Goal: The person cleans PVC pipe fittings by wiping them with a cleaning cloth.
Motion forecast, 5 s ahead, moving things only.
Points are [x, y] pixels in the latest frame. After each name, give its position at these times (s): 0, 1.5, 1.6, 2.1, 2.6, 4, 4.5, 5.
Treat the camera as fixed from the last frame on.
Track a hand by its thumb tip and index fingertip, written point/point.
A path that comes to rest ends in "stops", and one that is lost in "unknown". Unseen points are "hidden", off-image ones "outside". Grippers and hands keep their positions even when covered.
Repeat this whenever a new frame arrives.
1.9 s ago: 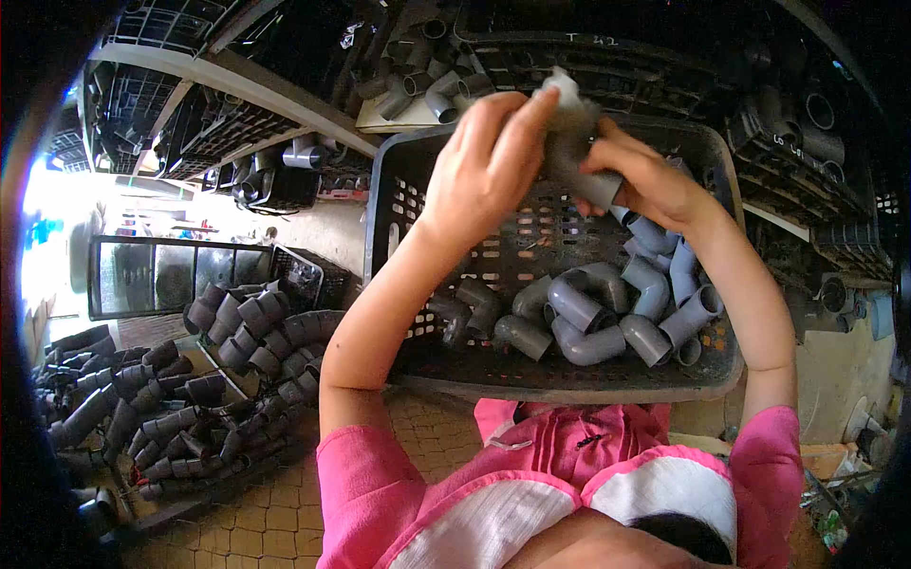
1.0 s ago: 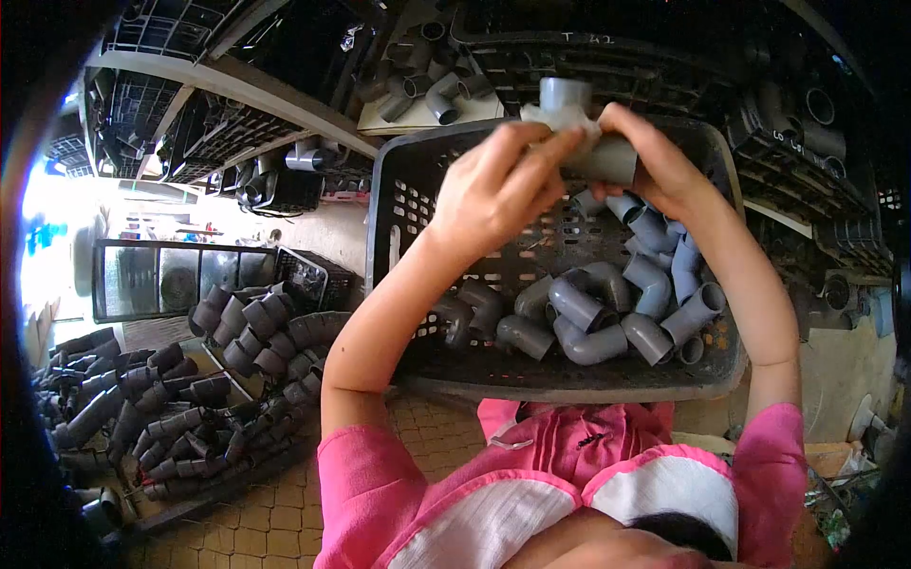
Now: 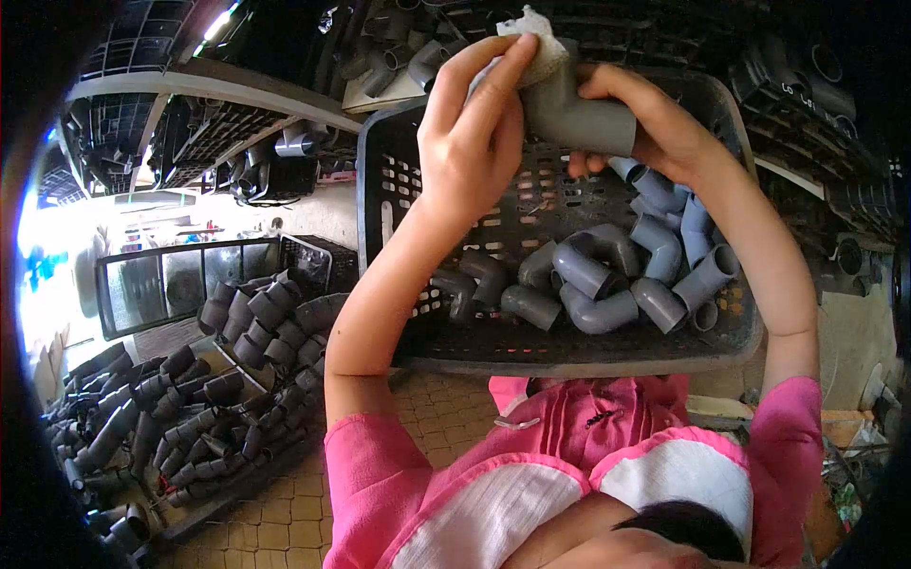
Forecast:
grey-white cleaning cloth: [535, 46] [541, 63] [549, 73] [555, 79] [568, 86] [473, 39] [503, 62] [493, 76]
grey PVC elbow fitting: [564, 114] [569, 69] [574, 67] [592, 43] [580, 47] [577, 60] [574, 69] [565, 84]
left hand: [502, 90]/[535, 40] [515, 105]/[561, 63] [529, 112]/[570, 69] [534, 113]/[564, 73] [542, 116]/[568, 76] [472, 71]/[453, 34] [492, 85]/[483, 44] [486, 88]/[477, 54]
right hand: [581, 79]/[551, 98] [595, 37]/[540, 33] [598, 32]/[551, 19] [660, 4]/outside [615, 33]/[553, 7] [569, 79]/[566, 29] [567, 101]/[562, 6] [558, 115]/[541, 29]

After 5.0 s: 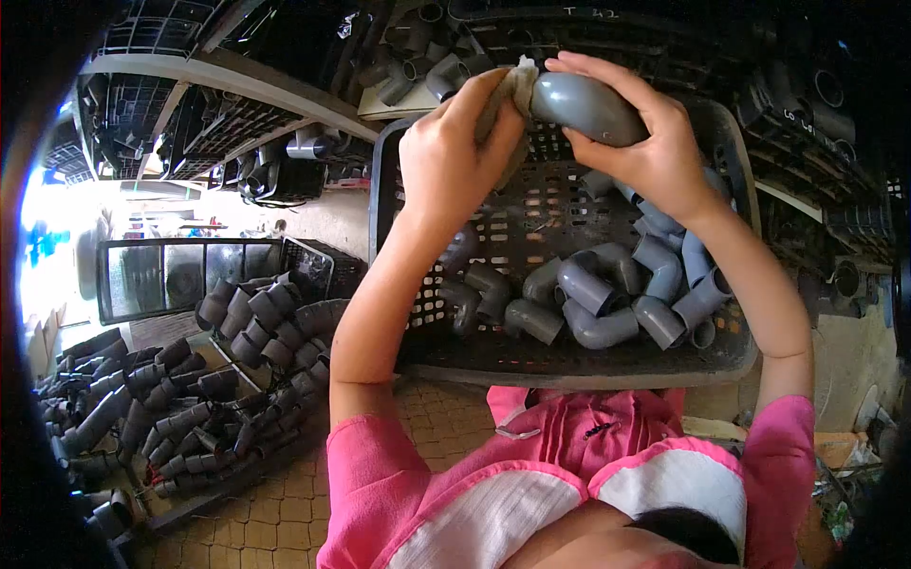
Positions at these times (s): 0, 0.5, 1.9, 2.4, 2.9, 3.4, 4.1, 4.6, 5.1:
grey-white cleaning cloth: [517, 94] [503, 104] [537, 116] [543, 126] [541, 119] [543, 113] [545, 109] [540, 125] [526, 129]
grey PVC elbow fitting: [584, 107] [560, 142] [591, 86] [582, 64] [582, 87] [575, 88] [566, 88] [571, 101] [552, 96]
left hand: [509, 105]/[503, 72] [494, 112]/[506, 72] [549, 114]/[536, 53] [550, 119]/[541, 82] [546, 113]/[530, 63] [557, 119]/[521, 46] [557, 122]/[515, 67] [563, 134]/[517, 69] [557, 118]/[529, 91]
right hand: [575, 135]/[565, 54] [572, 166]/[553, 140] [589, 121]/[590, 61] [597, 100]/[604, 44] [576, 136]/[564, 64] [588, 133]/[567, 51] [589, 116]/[563, 50] [585, 117]/[567, 82] [577, 131]/[571, 97]

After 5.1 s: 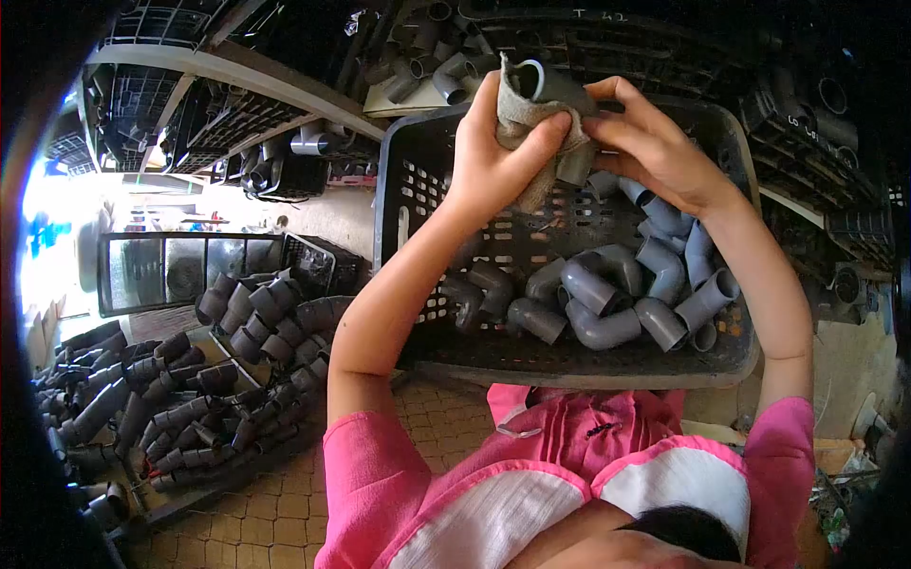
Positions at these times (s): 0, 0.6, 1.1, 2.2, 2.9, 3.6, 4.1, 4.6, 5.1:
grey-white cleaning cloth: [535, 128] [541, 136] [496, 121] hidden hidden [358, 23] [498, 118] [496, 114] [516, 96]
grey PVC elbow fitting: [561, 97] [559, 89] [553, 120] outside hidden hidden hidden hidden hidden
grey PVC elbow fitting: [584, 282] [584, 282] [584, 282] [572, 282] [590, 267] [586, 86] [572, 140] [572, 114] [571, 103]
left hand: [566, 118]/[538, 90] [554, 113]/[540, 99] [479, 69]/[503, 99] [390, 6]/[389, 7] [431, 2]/outside [359, 30]/[356, 7] [529, 115]/[502, 59] [475, 94]/[488, 88] [525, 144]/[553, 81]
right hand: [585, 132]/[580, 98] [597, 137]/[593, 101] [585, 143]/[576, 135] [580, 297]/[569, 251] [611, 297]/[583, 261] [632, 135]/[572, 67] [620, 167]/[549, 119] [602, 134]/[561, 93] [566, 149]/[568, 86]

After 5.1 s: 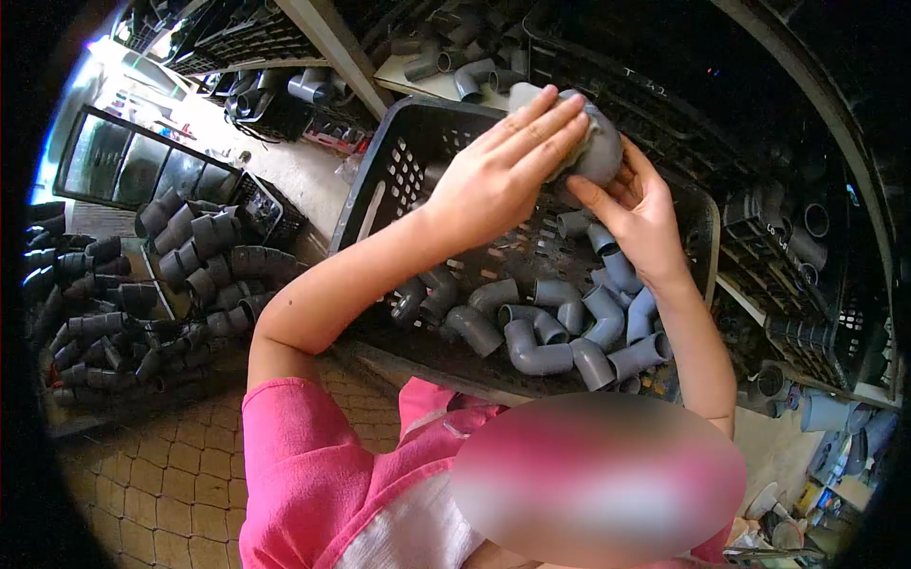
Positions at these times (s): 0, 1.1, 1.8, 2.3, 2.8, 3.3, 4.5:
grey-white cleaning cloth: [548, 121] [547, 135] [554, 151] [562, 152] [565, 128] hidden [525, 173]
grey PVC elbow fitting: [599, 148] [591, 151] [599, 152] [588, 147] [606, 157] [581, 190] [535, 211]
left hand: [535, 166]/[589, 122] [522, 162]/[572, 111] [529, 172]/[583, 117] [537, 174]/[571, 139] [534, 171]/[581, 146] [534, 189]/[561, 164] [505, 187]/[531, 155]
right hand: [571, 184]/[592, 130] [582, 198]/[596, 115] [618, 200]/[607, 119] [618, 188]/[603, 156] [598, 193]/[593, 165] [580, 210]/[573, 191] [551, 236]/[538, 229]

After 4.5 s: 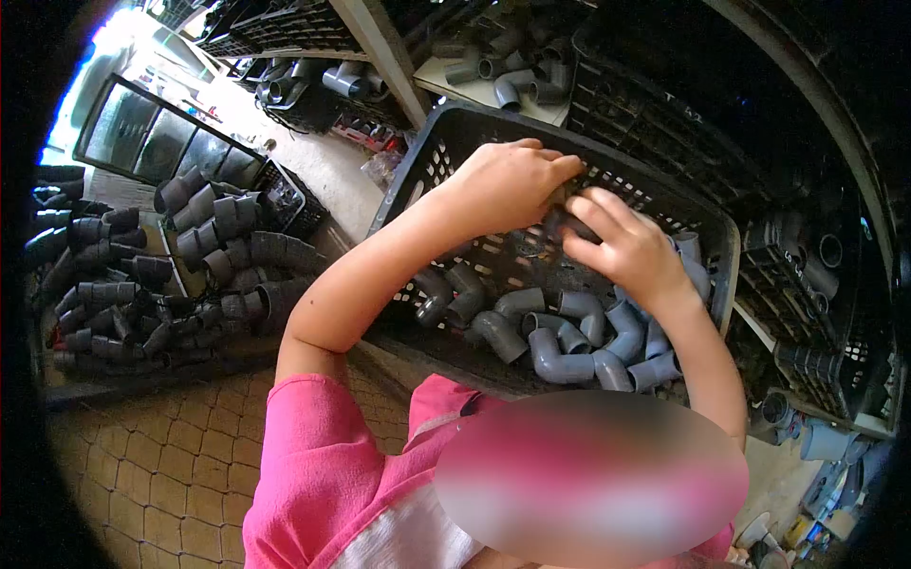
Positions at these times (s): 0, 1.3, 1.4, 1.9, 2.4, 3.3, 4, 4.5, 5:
grey-white cleaning cloth: [567, 185] [611, 143] [618, 151] [628, 221] [627, 192] [567, 173] [618, 189] [586, 147] [593, 159]
grey PVC elbow fitting: [574, 222] [634, 216] [639, 217] [639, 169] [663, 167] [632, 171] [637, 183] [647, 210] [647, 198]
left hand: [546, 197]/[573, 167] [573, 205]/[641, 176] [573, 193]/[639, 162] [584, 241]/[644, 201] [592, 222]/[643, 183] [594, 139]/[587, 113] [587, 187]/[627, 163] [600, 216]/[651, 184] [603, 233]/[665, 195]
right hand: [587, 248]/[576, 240] [658, 189]/[620, 165] [665, 178]/[623, 161] [665, 169]/[631, 162] [682, 161]/[645, 151] [607, 198]/[622, 168] [605, 201]/[619, 176] [616, 204]/[639, 166] [621, 215]/[639, 163]

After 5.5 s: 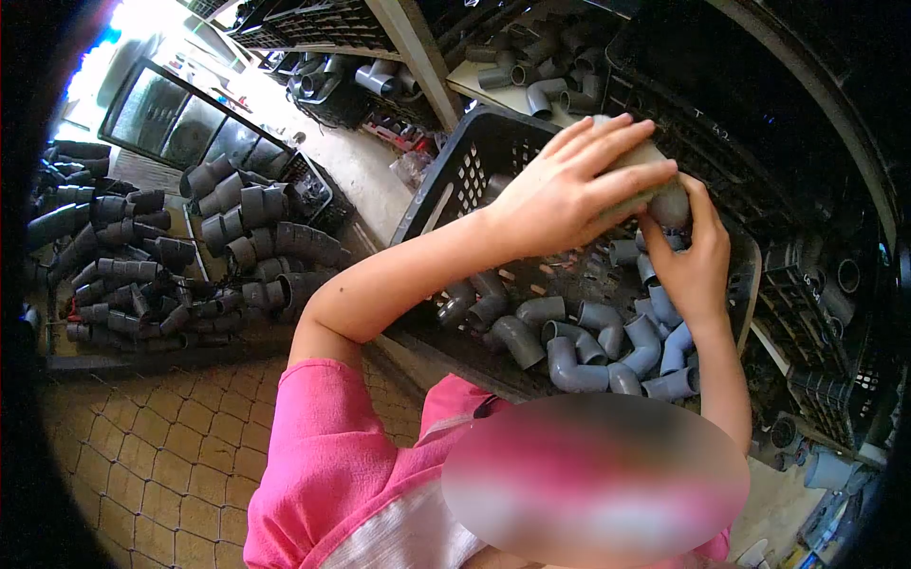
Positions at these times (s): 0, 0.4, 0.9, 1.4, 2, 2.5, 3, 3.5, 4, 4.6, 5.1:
grey-white cleaning cloth: [631, 164] [580, 128] [590, 117] [654, 185] [631, 173] [588, 172] [559, 198] [645, 174] [646, 152] [648, 158] [649, 160]
grey PVC elbow fitting: [672, 202] [674, 176] [657, 183] [672, 222] [663, 206] [626, 215] [633, 211] [668, 198] [681, 185] [685, 196] [698, 189]
left hand: [628, 206]/[670, 165] [578, 110]/[580, 102] [606, 158]/[606, 104] [614, 205]/[666, 184] [596, 180]/[642, 152] [583, 169]/[610, 172] [585, 171]/[614, 188] [609, 191]/[653, 166] [616, 197]/[656, 181] [622, 206]/[651, 196] [619, 203]/[651, 194]
right hand: [645, 214]/[672, 172] [657, 198]/[684, 173] [642, 205]/[666, 178] [644, 219]/[672, 177] [678, 225]/[669, 174] [663, 227]/[638, 190] [665, 225]/[658, 175] [660, 198]/[663, 192] [685, 181]/[671, 184] [702, 181]/[672, 193] [719, 184]/[677, 192]

